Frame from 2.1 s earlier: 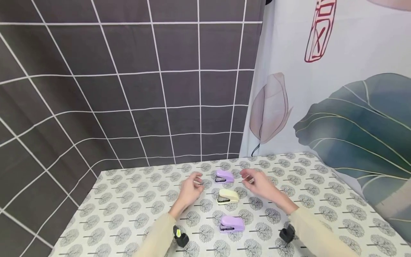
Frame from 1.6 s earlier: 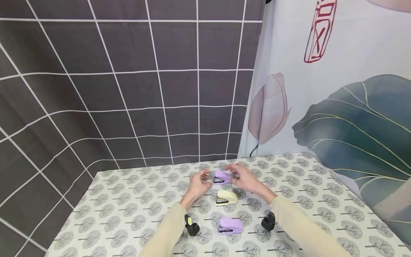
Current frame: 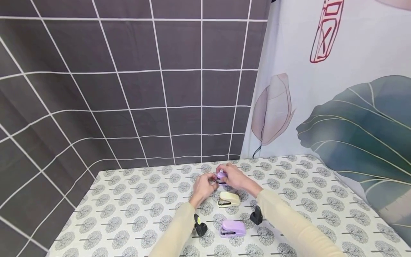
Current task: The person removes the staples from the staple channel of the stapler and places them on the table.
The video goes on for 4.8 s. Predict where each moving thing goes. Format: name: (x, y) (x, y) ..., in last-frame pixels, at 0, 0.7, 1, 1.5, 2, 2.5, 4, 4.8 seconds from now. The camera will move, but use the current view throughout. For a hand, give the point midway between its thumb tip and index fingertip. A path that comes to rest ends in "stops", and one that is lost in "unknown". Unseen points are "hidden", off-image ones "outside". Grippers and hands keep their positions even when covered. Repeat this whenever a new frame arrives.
purple mini stapler: (222, 178) (226, 178) (228, 179) (229, 179) (231, 179) (233, 180) (225, 182) (233, 178)
right hand: (222, 179) (228, 174) (233, 173) (238, 173) (243, 174) (247, 175) (228, 178) (226, 184)

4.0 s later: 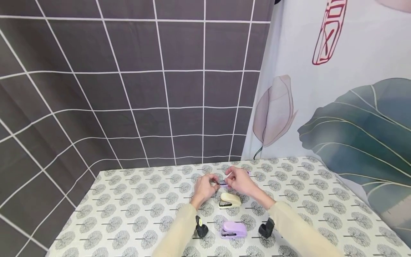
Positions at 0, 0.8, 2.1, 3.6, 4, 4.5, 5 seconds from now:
purple mini stapler: (226, 183) (234, 179) (235, 179) (235, 178) (226, 183) (230, 182) (234, 181)
strip of silver staples: hidden hidden hidden (224, 179) (229, 175) (238, 170) (248, 167)
right hand: (229, 179) (227, 185) (225, 184) (226, 181) (228, 178) (236, 173) (246, 169)

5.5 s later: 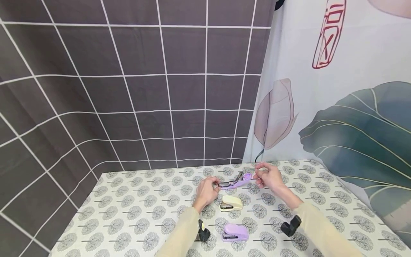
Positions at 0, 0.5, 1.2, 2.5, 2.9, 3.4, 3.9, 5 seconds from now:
strip of silver staples: (261, 170) (264, 176) (261, 184) (258, 185) hidden hidden hidden hidden
left hand: (224, 188) (223, 188) (223, 188) (223, 188) (223, 187) (219, 201) (226, 208) (226, 209)
right hand: (259, 170) (262, 179) (259, 187) (260, 188) (251, 191) (232, 200) stops

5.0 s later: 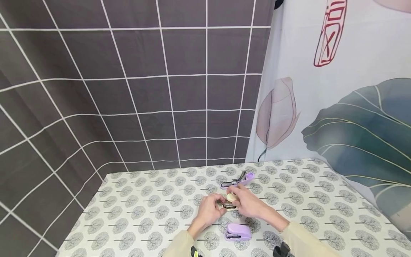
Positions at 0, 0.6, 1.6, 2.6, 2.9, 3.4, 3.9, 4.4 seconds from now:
cream mini stapler: (231, 202) (234, 202) (236, 203) (239, 203) (239, 203) stops
right hand: (235, 201) (240, 198) (245, 197) (251, 197) (252, 198) (254, 201) (255, 202) (256, 196)

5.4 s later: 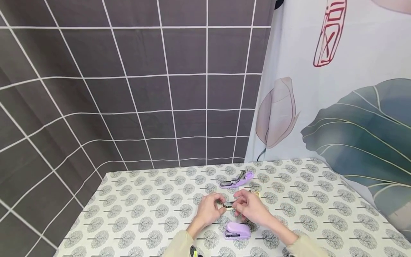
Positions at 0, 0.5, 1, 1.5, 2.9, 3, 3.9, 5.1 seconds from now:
cream mini stapler: (235, 204) (242, 201) (243, 201) (243, 201) (243, 201) (243, 201) (242, 201) (237, 203)

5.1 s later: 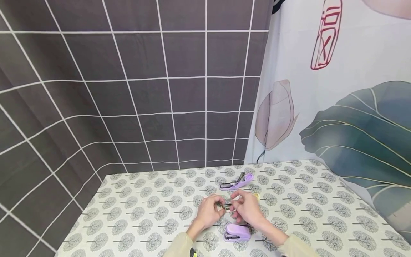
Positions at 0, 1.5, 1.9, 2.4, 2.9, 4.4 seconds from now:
strip of silver staples: (235, 199) (259, 190) (267, 189) (274, 191) (278, 195) (273, 204)
right hand: (234, 202) (256, 192) (263, 191) (272, 192) (274, 197) (272, 207)

